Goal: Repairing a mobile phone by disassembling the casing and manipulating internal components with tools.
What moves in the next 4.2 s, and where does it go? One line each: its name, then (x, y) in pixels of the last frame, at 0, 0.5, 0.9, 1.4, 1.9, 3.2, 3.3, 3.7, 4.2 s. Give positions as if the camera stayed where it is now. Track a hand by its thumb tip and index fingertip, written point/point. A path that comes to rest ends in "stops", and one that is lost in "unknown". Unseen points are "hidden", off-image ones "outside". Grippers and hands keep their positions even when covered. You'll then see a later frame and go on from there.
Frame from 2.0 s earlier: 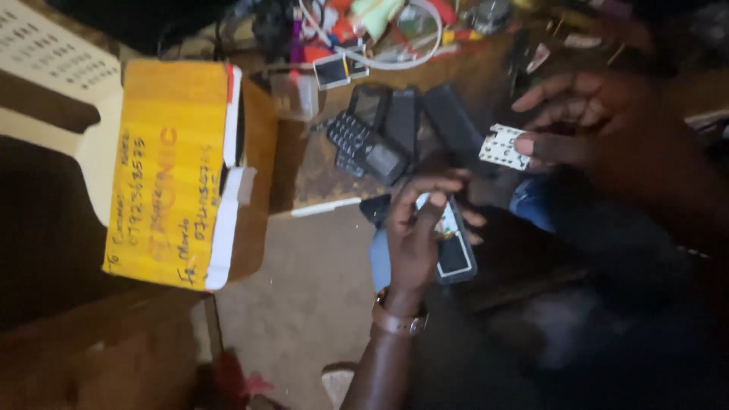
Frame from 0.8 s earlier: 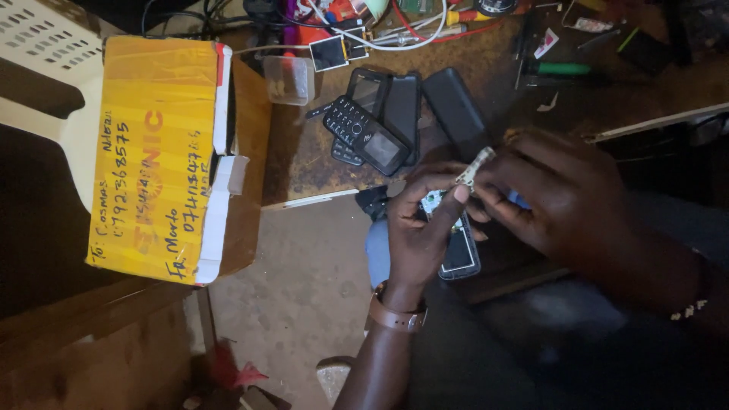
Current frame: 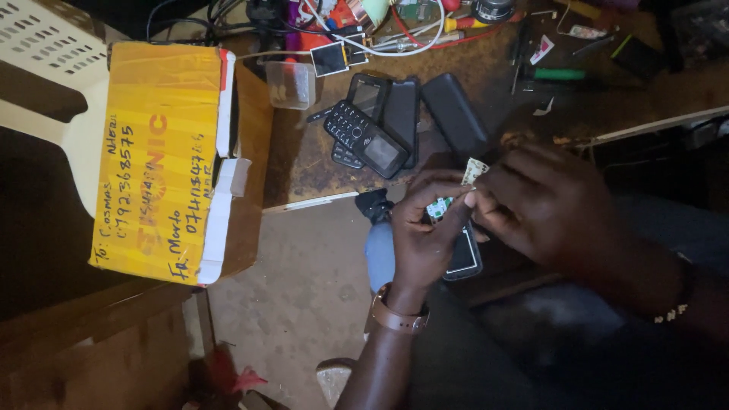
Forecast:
white keypad dome sheet: (475, 173) (479, 170) (471, 168) (507, 118) (479, 53) stops
left hand: (472, 195)/(477, 190) (467, 194)/(469, 191) (458, 188)/(462, 186) (457, 187)/(463, 171) (439, 190)/(447, 160) (455, 199)/(448, 156) stops
right hand: (476, 194)/(492, 196) (498, 171)/(499, 163) (497, 182)/(501, 182) (534, 119)/(525, 120) (534, 61)/(537, 59) (473, 200)/(461, 188) (472, 202)/(459, 189) (480, 203)/(470, 193) (472, 204)/(471, 192)

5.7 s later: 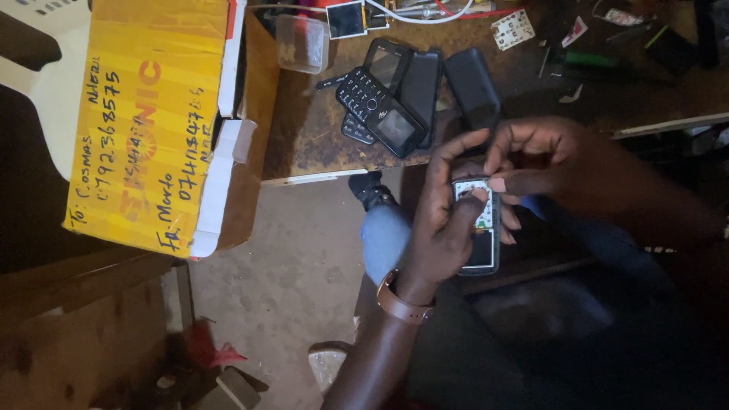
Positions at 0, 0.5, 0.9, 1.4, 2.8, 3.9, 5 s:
right hand: (491, 187)/(494, 183) (489, 191)/(491, 187) (490, 190)/(496, 190) (494, 193)/(495, 193) (495, 198)/(501, 196) (491, 198)/(500, 193) (477, 223)/(449, 161)

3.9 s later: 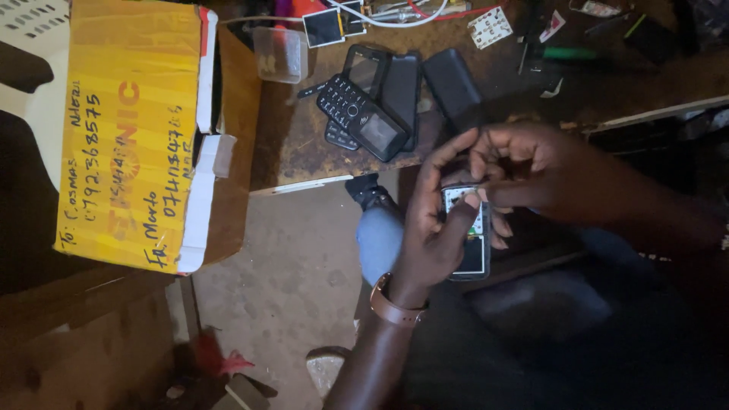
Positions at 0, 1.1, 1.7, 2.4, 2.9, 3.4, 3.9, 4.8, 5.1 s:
left hand: (480, 194)/(472, 137) (460, 182)/(454, 131) (461, 180)/(451, 129) (470, 183)/(461, 131) (471, 187)/(465, 133) stops
right hand: (474, 196)/(482, 191) (462, 222)/(432, 160) (477, 210)/(443, 171) (466, 191)/(457, 171) (469, 183)/(461, 170) (475, 191)/(458, 170) stops

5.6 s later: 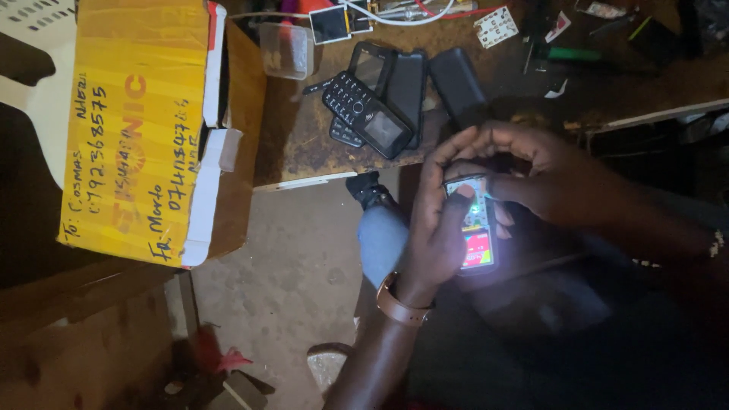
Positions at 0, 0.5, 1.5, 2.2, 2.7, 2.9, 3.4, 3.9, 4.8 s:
opened feature phone with exposed circuit board: (472, 224) (473, 224) (459, 216) stops
left hand: (470, 186)/(470, 137) (470, 186)/(472, 137) (453, 194)/(447, 131) (456, 179)/(448, 132) (460, 181)/(450, 133) (460, 181)/(450, 134) (458, 180)/(451, 134) (458, 184)/(452, 134) (462, 182)/(461, 138)
right hand: (473, 187)/(451, 165) (475, 187)/(456, 174) (482, 190)/(468, 172) (479, 192)/(472, 187) (488, 183)/(485, 174) (483, 182)/(484, 176) (481, 184)/(481, 176) (478, 187)/(478, 179) (472, 192)/(479, 179)

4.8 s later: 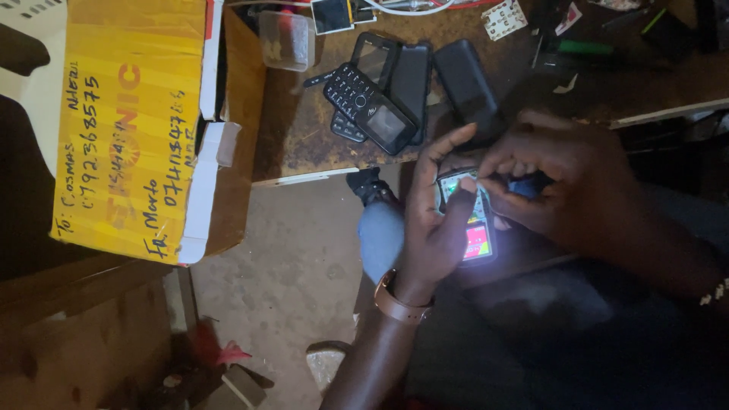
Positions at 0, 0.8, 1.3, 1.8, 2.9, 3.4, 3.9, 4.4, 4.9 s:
opened feature phone with exposed circuit board: (468, 218) (467, 216) (468, 216) (471, 218) (467, 208) (463, 208) (451, 204) (436, 207) (434, 204)
dark metal tweezers: hidden hidden hidden hidden hidden hidden (503, 188) (476, 195) (465, 202)
left hand: (468, 180)/(467, 134) (466, 179)/(467, 130) (470, 180)/(469, 132) (472, 180)/(467, 130) (467, 168)/(465, 126) (461, 172)/(464, 130) (447, 169)/(449, 130) (423, 176)/(437, 163) (423, 175)/(436, 165)
right hand: (477, 190)/(485, 177) (494, 193)/(485, 173) (487, 183)/(492, 168) (477, 183)/(488, 170) (592, 107)/(594, 96) unknown

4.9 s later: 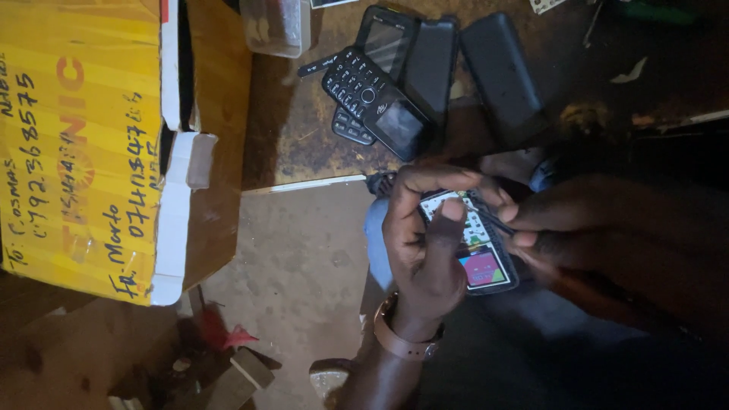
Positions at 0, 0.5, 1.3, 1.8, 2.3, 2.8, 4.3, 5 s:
dark metal tweezers: (501, 224) (503, 225) (514, 215) (532, 196) (537, 197) (541, 197) (544, 198) (544, 202)
left hand: (455, 203)/(470, 186) (459, 205)/(476, 189) (462, 206)/(477, 186) (466, 207)/(483, 186) (473, 210)/(494, 188) (478, 207)/(501, 187) (475, 205)/(489, 189) (474, 207)/(491, 190)
right hand: (537, 256)/(572, 288) (564, 299)/(517, 242) (522, 242)/(537, 269) (552, 210)/(573, 195) (549, 208)/(569, 197) (550, 205)/(575, 198) (546, 207)/(563, 191) (545, 210)/(563, 205)

